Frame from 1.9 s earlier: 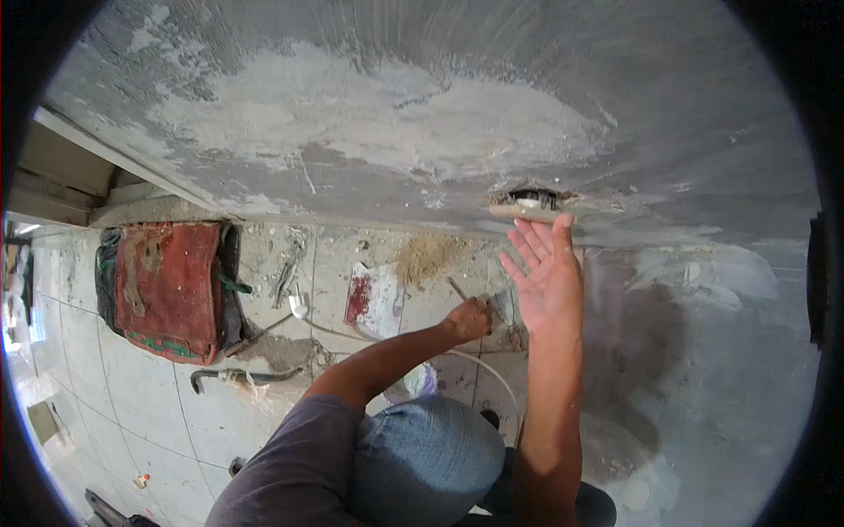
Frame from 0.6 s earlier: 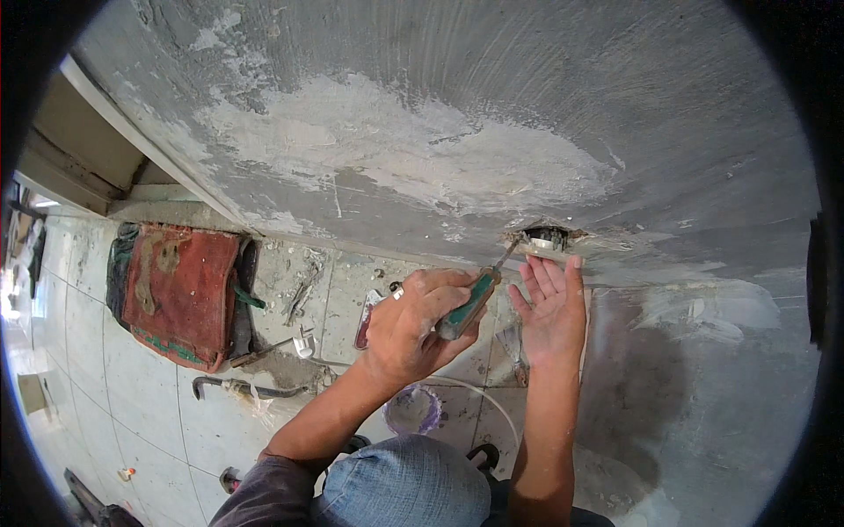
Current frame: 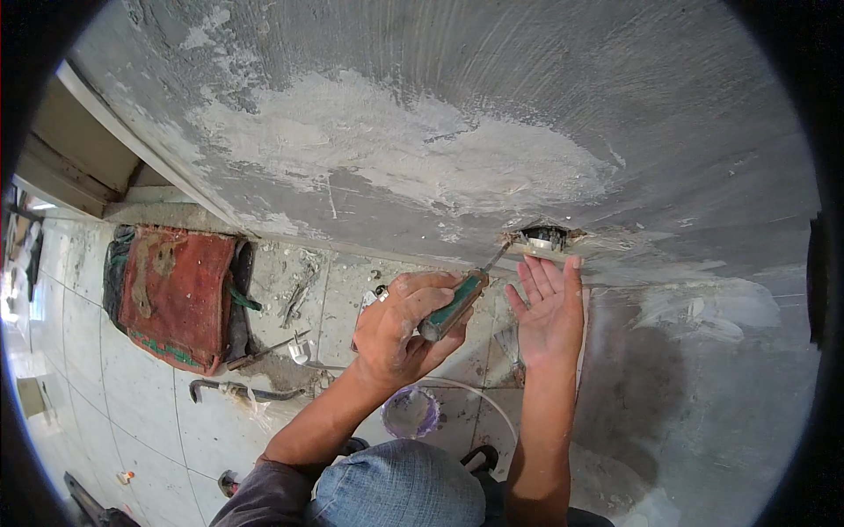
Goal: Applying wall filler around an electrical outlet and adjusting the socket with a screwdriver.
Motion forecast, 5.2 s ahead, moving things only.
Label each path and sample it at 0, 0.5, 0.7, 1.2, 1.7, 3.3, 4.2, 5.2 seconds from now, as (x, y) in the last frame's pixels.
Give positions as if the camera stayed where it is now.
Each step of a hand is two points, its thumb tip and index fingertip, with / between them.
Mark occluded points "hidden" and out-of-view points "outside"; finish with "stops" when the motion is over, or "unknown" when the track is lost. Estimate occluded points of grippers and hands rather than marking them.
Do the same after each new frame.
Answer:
green-handled screwdriver: (472, 285) (468, 274) (465, 272) (464, 269) (469, 265) (470, 280) (409, 380) (400, 369)
beige electrical socket: (543, 248) (545, 249) (545, 248) (545, 250) (548, 249) (541, 243) (522, 206) (522, 210)
left hand: (461, 314)/(444, 290) (462, 307)/(438, 283) (458, 308)/(435, 283) (460, 301)/(437, 276) (466, 296)/(444, 269) (431, 312)/(403, 296) (382, 371)/(391, 359) (398, 349)/(402, 331)
right hand: (579, 262)/(541, 259) (581, 262)/(542, 260) (581, 262)/(541, 259) (582, 264)/(542, 260) (582, 262)/(544, 261) (574, 242)/(539, 250) (551, 201)/(517, 213) (560, 200)/(527, 219)

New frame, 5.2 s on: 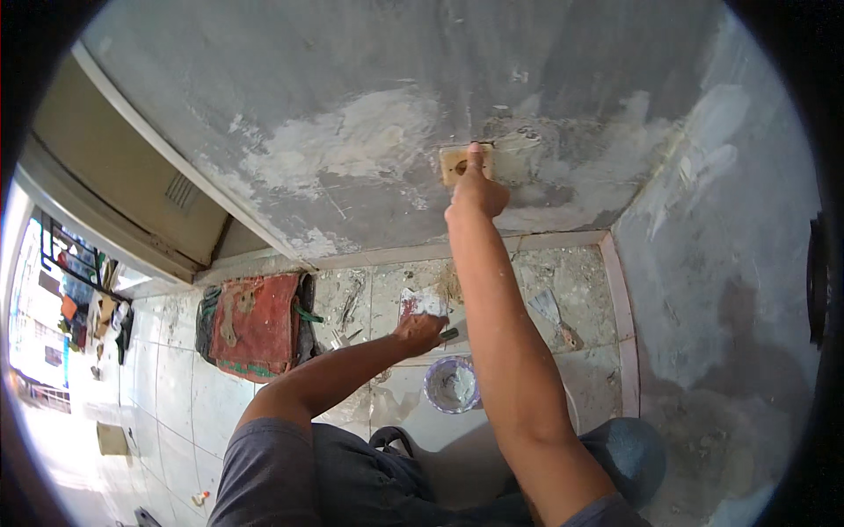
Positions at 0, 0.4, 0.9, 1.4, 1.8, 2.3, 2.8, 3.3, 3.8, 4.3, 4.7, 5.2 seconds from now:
green-handled screwdriver: (433, 337) (434, 336) (434, 336) (434, 336) (434, 336) (428, 338) (493, 278) (488, 235) (494, 230) (483, 227) (477, 222) (469, 212)
left hand: (443, 335)/(444, 319) (444, 180)/(441, 155) (455, 185)/(463, 152) (455, 185)/(467, 152) (459, 185)/(470, 150) (460, 179)/(471, 142) (465, 181)/(474, 148) (465, 182)/(475, 149) (457, 179)/(472, 148) (459, 179)/(473, 148) (459, 175)/(473, 144) (457, 183)/(476, 150)
right hand: (476, 140)/(482, 174) (481, 145)/(479, 170) (484, 142)/(474, 162) (502, 227)/(485, 237) (458, 302)/(466, 306) (445, 334)/(445, 325) (507, 293)/(512, 281) (515, 251)/(526, 233) (516, 242)/(527, 225) (506, 237)/(521, 222) (515, 215)/(498, 223) (500, 221)/(506, 231)

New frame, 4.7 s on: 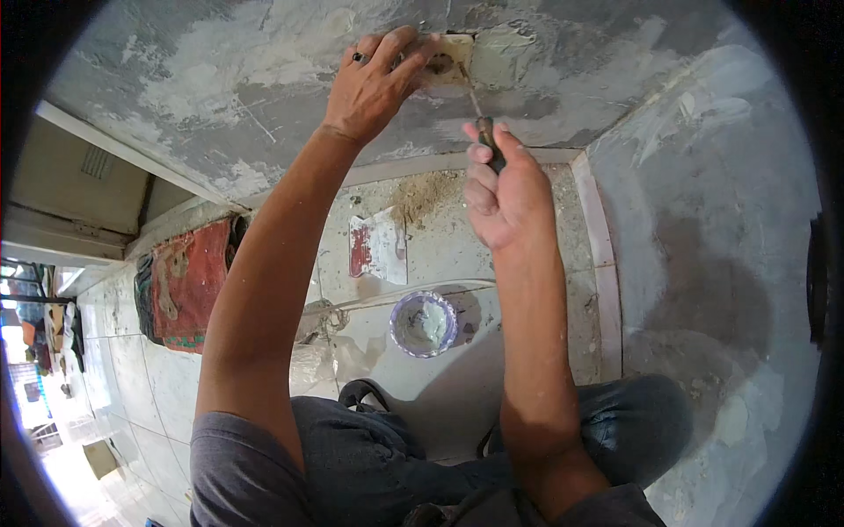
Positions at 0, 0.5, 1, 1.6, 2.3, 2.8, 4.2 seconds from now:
green-handled screwdriver: (481, 124) (469, 114) (475, 117) (478, 117) (474, 119) (492, 124) (430, 131)
right hand: (496, 126)/(471, 135) (474, 132)/(479, 145) (487, 132)/(487, 148) (484, 123)/(478, 142) (482, 124)/(483, 135) (497, 118)/(489, 125) (435, 140)/(445, 141)

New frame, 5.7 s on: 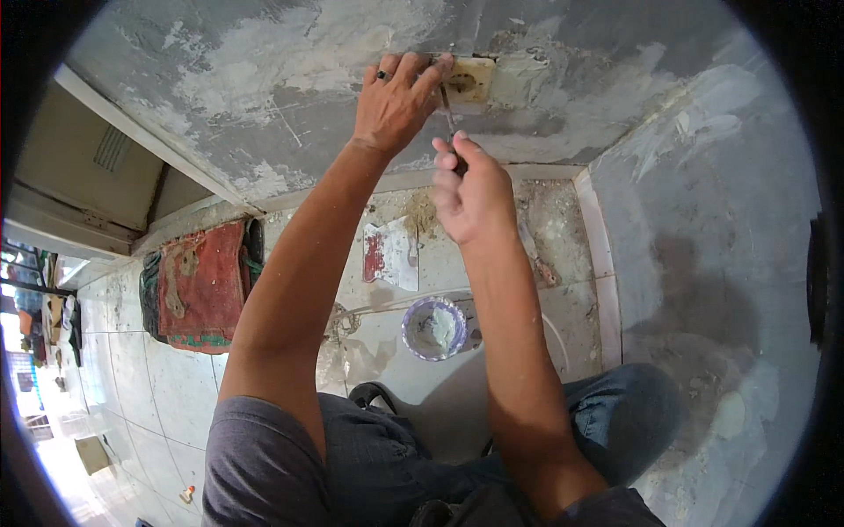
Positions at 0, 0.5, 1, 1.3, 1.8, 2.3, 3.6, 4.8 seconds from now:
green-handled screwdriver: (454, 137) (454, 136) (454, 140) (445, 135) (451, 132) (451, 136) (454, 140) (496, 147)
left hand: (433, 101)/(451, 62) (428, 107)/(445, 64) (428, 104)/(441, 67) (429, 99)/(445, 62) (427, 103)/(442, 66) (424, 103)/(439, 66) (423, 104)/(436, 65) (447, 103)/(468, 66)
right hand: (457, 138)/(447, 147) (450, 146)/(462, 161) (445, 147)/(451, 155) (451, 133)/(439, 142) (450, 139)/(459, 155) (447, 143)/(450, 156) (452, 148)/(448, 156) (494, 165)/(506, 151)

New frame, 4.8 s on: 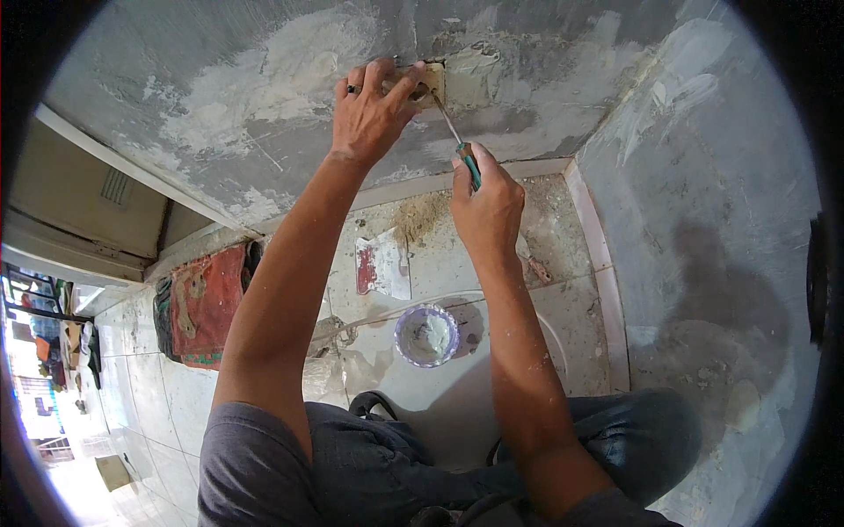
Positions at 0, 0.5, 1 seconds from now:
right hand: (461, 163)/(473, 147) (441, 153)/(456, 153) (457, 129)/(439, 143)

